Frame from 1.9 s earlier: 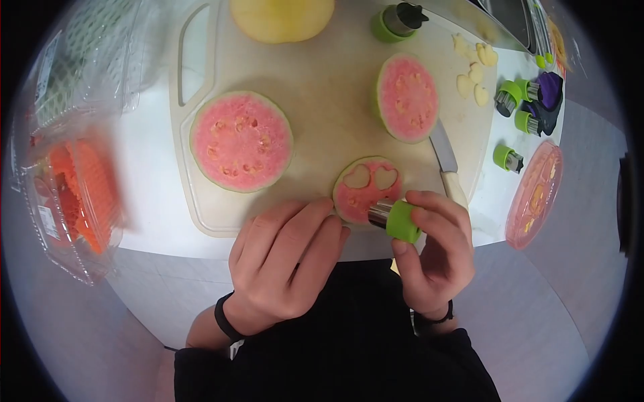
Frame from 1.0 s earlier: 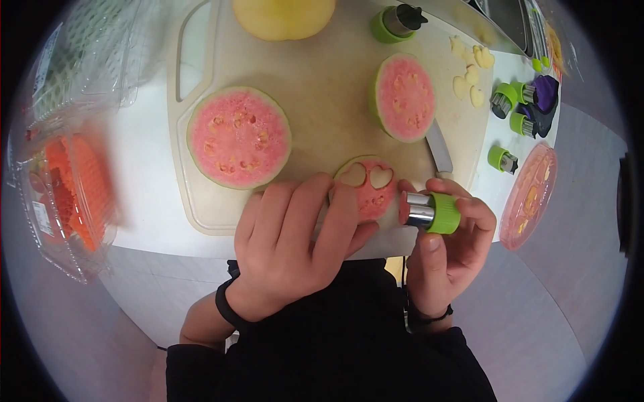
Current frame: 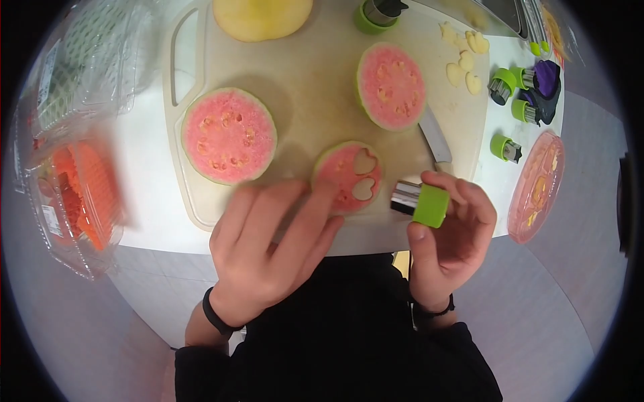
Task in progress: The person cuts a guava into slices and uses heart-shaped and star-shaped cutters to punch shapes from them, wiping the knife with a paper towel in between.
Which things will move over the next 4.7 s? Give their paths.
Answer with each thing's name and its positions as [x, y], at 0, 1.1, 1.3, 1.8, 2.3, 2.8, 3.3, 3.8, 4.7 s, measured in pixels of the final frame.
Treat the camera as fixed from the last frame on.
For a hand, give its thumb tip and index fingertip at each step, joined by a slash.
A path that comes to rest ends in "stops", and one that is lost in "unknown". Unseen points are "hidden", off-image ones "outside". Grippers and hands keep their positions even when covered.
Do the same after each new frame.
green-handled heart-shaped cutter: [422, 202] [348, 189] [346, 189] [348, 184] [346, 180] [343, 178] [342, 174] [345, 172] [342, 166]
left hand: [313, 212]/[324, 187] [343, 209]/[320, 179] [342, 208]/[316, 175] [344, 204]/[320, 166] [341, 197]/[316, 158] [341, 222]/[315, 175] [351, 200]/[341, 158] [348, 193]/[348, 156] [347, 187]/[344, 151]
right hand: [407, 227]/[456, 186] [343, 219]/[366, 185] [342, 219]/[365, 187] [344, 219]/[370, 187] [346, 219]/[366, 187] [388, 215]/[419, 182] [385, 226]/[405, 199] [391, 221]/[407, 196] [390, 215]/[404, 191]

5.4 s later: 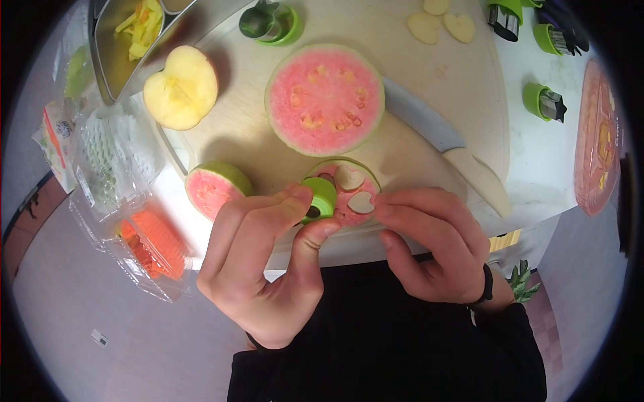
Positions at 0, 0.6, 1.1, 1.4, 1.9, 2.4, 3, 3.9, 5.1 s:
green-handled heart-shaped cutter: [319, 197] [317, 204] [327, 200] [340, 215] [378, 222] [373, 225] [359, 233] [340, 226] [339, 231]
thin guava slice with heart-shaped holes: [343, 192] [335, 196] [328, 200] [332, 195] [337, 195] [329, 191] stops
left hand: [327, 215]/[299, 197] [318, 226]/[281, 192] [324, 243]/[306, 228] [322, 244]/[303, 230] [321, 239]/[304, 231] [322, 232]/[301, 227] [319, 233]/[299, 229] [312, 237]/[295, 225] [314, 242]/[298, 228]
right hand: [391, 224]/[381, 207] [337, 214]/[309, 180] [333, 209]/[306, 185] [337, 223]/[317, 194] [363, 253]/[369, 188] [365, 243]/[363, 213] [363, 245]/[345, 228] [342, 234]/[319, 218] [341, 236]/[314, 223]

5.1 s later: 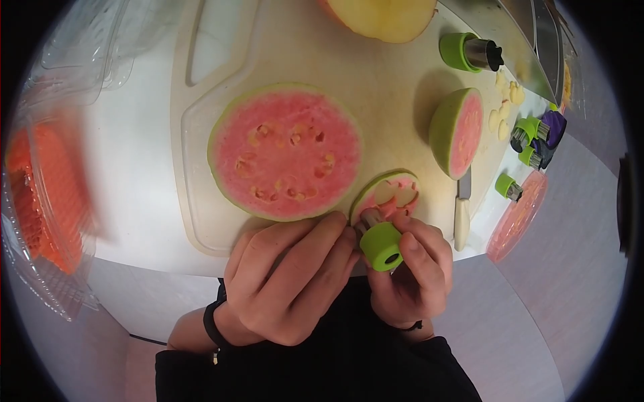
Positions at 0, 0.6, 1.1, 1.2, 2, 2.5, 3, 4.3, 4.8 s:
green-handled heart-shaped cutter: [379, 242] [379, 241] [378, 239] [380, 238] [374, 235] [374, 236] [382, 239] [462, 243] [460, 255]
stack of heart-shaped guava pieces: hidden hidden hidden hidden hidden hidden hidden [443, 237] [454, 253]
left hand: [332, 251]/[343, 233] [333, 251]/[341, 233] [335, 250]/[340, 231] [336, 250]/[340, 230] [339, 258]/[338, 251] [333, 252]/[339, 244] [337, 242]/[365, 214] [354, 247]/[373, 239] [418, 289]/[461, 260]
right hand: [358, 247]/[394, 231] [372, 267]/[396, 232] [386, 253]/[401, 233] [389, 251]/[403, 232] [379, 241]/[396, 228] [375, 244]/[385, 222] [368, 251]/[386, 220] [472, 261]/[478, 212] [472, 266]/[466, 225]

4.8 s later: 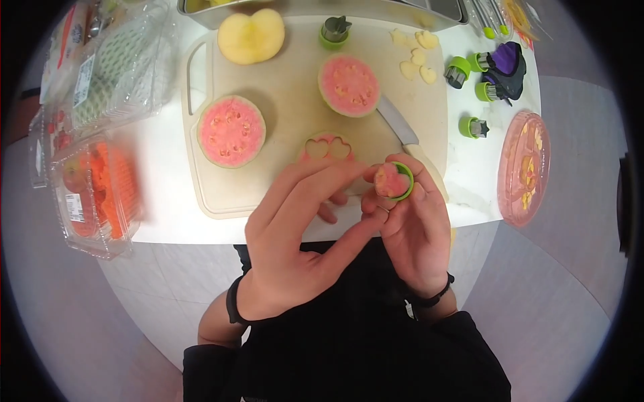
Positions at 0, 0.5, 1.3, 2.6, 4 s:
green-handled heart-shaped cutter: [396, 181] [378, 185] [362, 158] [395, 163] [391, 162]
wooden skewer: hidden hidden hidden [533, 181] [525, 191]
left hand: [358, 218]/[352, 161] [367, 192]/[362, 138] [327, 144]/[349, 110] [381, 172]/[384, 131] [381, 172]/[381, 133]
right hand: [416, 189]/[391, 153] [422, 198]/[447, 154] outside [469, 174]/[462, 154] [454, 182]/[449, 162]

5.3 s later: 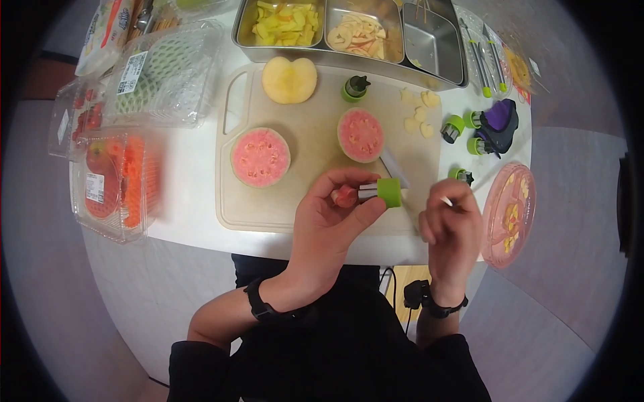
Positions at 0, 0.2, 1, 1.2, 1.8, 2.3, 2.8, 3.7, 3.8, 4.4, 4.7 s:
green-handled heart-shaped cutter: [382, 192] [388, 194] [443, 196] [445, 198] [436, 207] [405, 210] [397, 210] [402, 210] [404, 210] [407, 209] [417, 211]
wooden skewer: [448, 202] [449, 147] [505, 166] [507, 170] [484, 170] [495, 203] [499, 242] [524, 194] [493, 190] [513, 211] [518, 211]
stack of heart-shaped guava pieces: [344, 196] [352, 199] [374, 202] [380, 207] [381, 203] [364, 208] [355, 206] [350, 207] [350, 208] [343, 207] [343, 207]
left hand: [375, 206]/[368, 174] [380, 213]/[373, 173] [376, 208]/[388, 176] [386, 213]/[397, 185] [386, 206]/[396, 188] [377, 212]/[390, 190] [372, 209]/[384, 187] [379, 216]/[382, 190] [381, 220]/[383, 191] [377, 212]/[375, 196] [373, 210]/[372, 198]
right hand: [444, 210]/[435, 198] [390, 218]/[401, 175] [446, 208]/[453, 181] [445, 210]/[453, 183] [449, 215]/[430, 182] [440, 216]/[431, 195] [484, 229]/[465, 219] [446, 219]/[445, 193] [411, 225]/[419, 193] [405, 230]/[416, 190] [423, 226]/[429, 188]

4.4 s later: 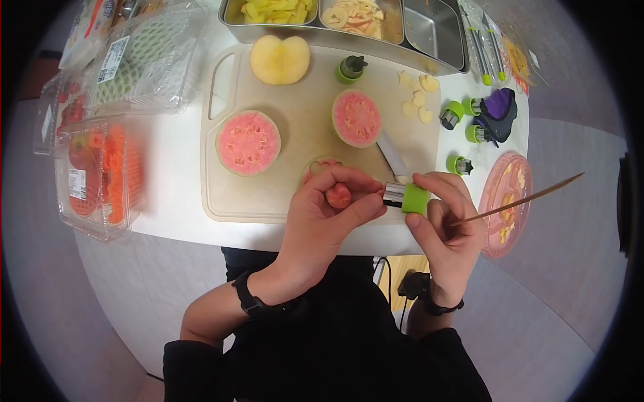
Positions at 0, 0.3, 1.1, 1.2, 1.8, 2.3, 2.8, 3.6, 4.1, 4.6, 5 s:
green-handled heart-shaped cutter: [408, 198] [418, 200] [416, 214] [416, 210] [406, 210] [416, 210] [408, 213] [410, 221] [401, 222] [413, 219] [454, 152]
wooden skewer: [518, 203] [524, 203] [470, 184] [465, 180] [398, 202] [471, 187] [423, 204] [405, 229] [393, 244] [475, 216] [424, 94]
stack of heart-shaped guava pieces: [338, 196] [338, 196] [348, 200] [348, 198] [351, 193] [350, 195] [359, 207] [357, 210] [368, 214] [374, 211] [434, 142]
left hand: [376, 201]/[373, 184] [371, 198]/[369, 186] [373, 205]/[377, 185] [372, 204]/[375, 180] [334, 174]/[371, 158] [326, 166]/[373, 160] [332, 170]/[381, 178] [341, 163]/[389, 188] [355, 163]/[379, 179] [355, 165]/[390, 174] [322, 203]/[364, 192]
right hand: [405, 220]/[417, 177] [425, 216]/[430, 176] [390, 200]/[395, 199] [389, 198]/[393, 195] [373, 200]/[383, 178] [379, 208]/[388, 202] [379, 211]/[375, 197] [374, 223]/[371, 187] [371, 230]/[366, 196] [375, 223]/[378, 189] [433, 147]/[440, 121]

